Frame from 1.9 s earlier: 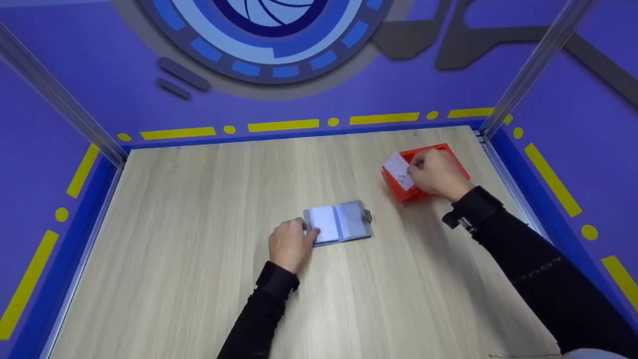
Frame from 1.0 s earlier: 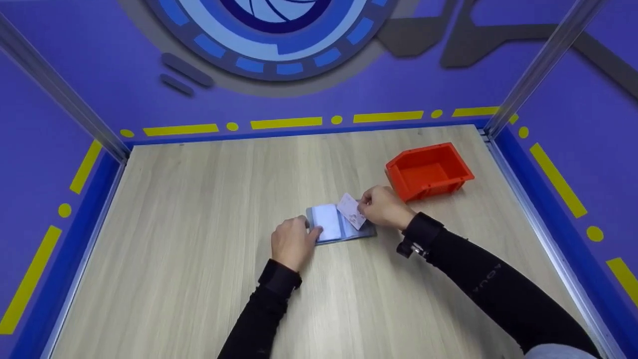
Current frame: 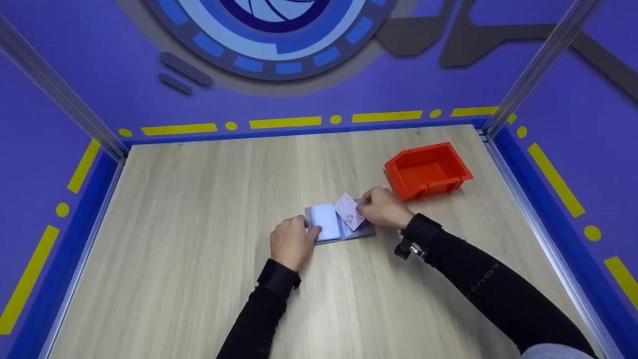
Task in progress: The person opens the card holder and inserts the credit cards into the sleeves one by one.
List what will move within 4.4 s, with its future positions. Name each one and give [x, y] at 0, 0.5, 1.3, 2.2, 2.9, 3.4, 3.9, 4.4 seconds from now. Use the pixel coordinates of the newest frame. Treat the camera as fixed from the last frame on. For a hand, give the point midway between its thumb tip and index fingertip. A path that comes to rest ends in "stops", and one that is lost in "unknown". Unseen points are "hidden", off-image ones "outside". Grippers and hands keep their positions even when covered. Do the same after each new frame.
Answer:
pale pink credit card: [349, 211] [346, 214] [338, 217] [330, 219] stops
right hand: [362, 214] [359, 218] [356, 221] [349, 226] [344, 228] [345, 223] [368, 207] [371, 220]

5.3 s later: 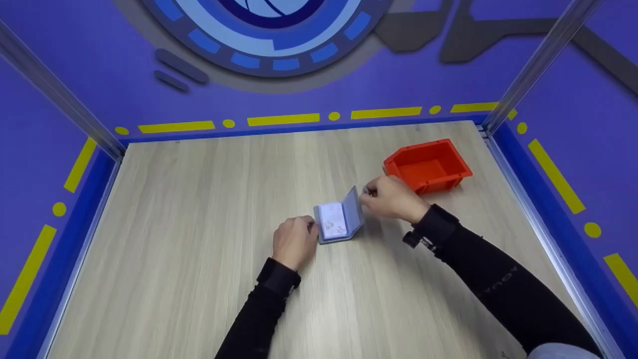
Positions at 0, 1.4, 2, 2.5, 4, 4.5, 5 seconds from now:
gray card holder: [340, 217] [327, 220] [327, 220] [331, 220] [348, 189] [332, 207] [330, 218]
right hand: [369, 204] [330, 229] [333, 230] [344, 210] [354, 187] [334, 212] [331, 218]

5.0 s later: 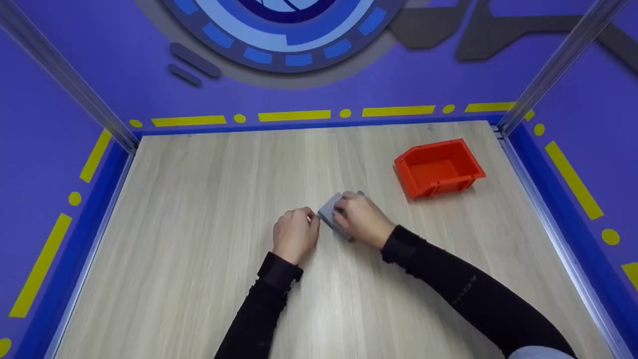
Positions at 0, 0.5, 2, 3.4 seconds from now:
left hand: [320, 221] [337, 230] stops
right hand: [339, 216] [364, 220] [370, 214] [349, 220]

